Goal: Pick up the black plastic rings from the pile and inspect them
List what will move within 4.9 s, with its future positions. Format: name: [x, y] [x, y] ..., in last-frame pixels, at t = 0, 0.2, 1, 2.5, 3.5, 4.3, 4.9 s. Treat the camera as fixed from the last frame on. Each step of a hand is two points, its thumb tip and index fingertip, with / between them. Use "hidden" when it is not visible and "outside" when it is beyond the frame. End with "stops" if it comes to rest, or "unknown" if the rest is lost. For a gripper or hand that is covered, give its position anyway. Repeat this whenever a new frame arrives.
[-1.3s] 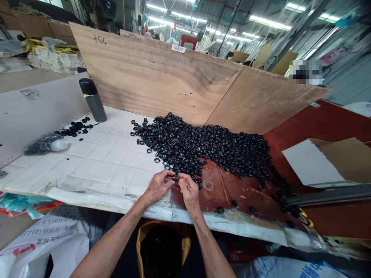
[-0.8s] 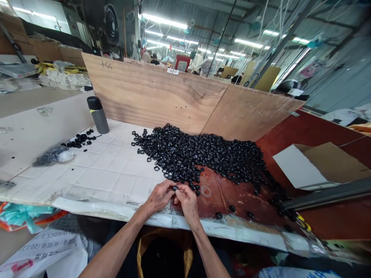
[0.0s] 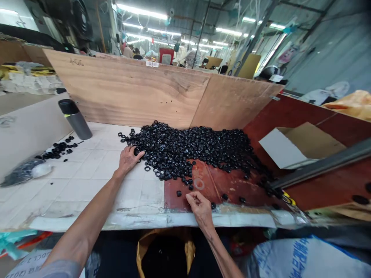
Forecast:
left hand: [142, 151]/[136, 147] [157, 161]/[150, 157] [175, 207]/[166, 176] [174, 197]/[173, 190] [175, 199]/[176, 194] [175, 204]/[176, 201] [174, 203]/[172, 197]
right hand: [187, 195]/[188, 200] [193, 195]/[193, 193] [194, 191]/[208, 182] [183, 193]/[181, 189] [177, 196]/[175, 194] [177, 198]/[176, 198] unknown

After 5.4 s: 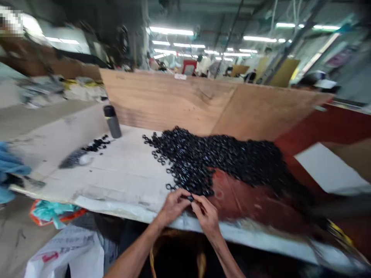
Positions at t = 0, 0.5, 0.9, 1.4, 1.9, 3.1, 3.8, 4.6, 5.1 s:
black plastic ring: [190, 198] [194, 223] hidden hidden hidden hidden hidden hidden hidden
left hand: [192, 207]/[192, 202] [192, 225]/[199, 222] [196, 208]/[197, 198] [201, 208]/[202, 205] [200, 207]/[204, 197] [199, 203]/[198, 199] [201, 207]/[201, 202] unknown
right hand: [195, 208]/[193, 203] [196, 224]/[197, 225] [212, 210]/[210, 204] [206, 206]/[203, 199] stops

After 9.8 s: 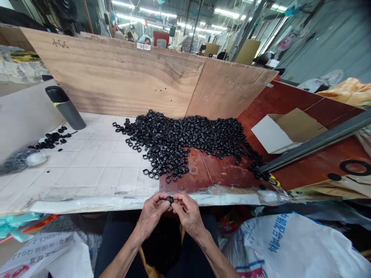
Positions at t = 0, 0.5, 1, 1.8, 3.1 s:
black plastic ring: [170, 199] [173, 215] hidden hidden hidden
left hand: [169, 203]/[171, 199] [167, 219]/[175, 214] [169, 183]/[170, 179] [172, 186]/[168, 179] [172, 185]/[172, 181]
right hand: [173, 203]/[172, 201] [174, 214]/[177, 219] [180, 179]/[177, 174] [174, 184]/[172, 179] [174, 183]/[175, 187]

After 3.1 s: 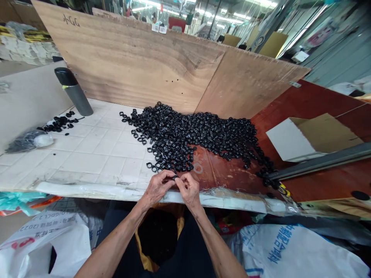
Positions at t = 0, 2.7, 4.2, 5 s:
right hand: [177, 179]/[179, 184] [176, 180]/[174, 180] [186, 171]/[185, 167] [184, 176]/[182, 169]

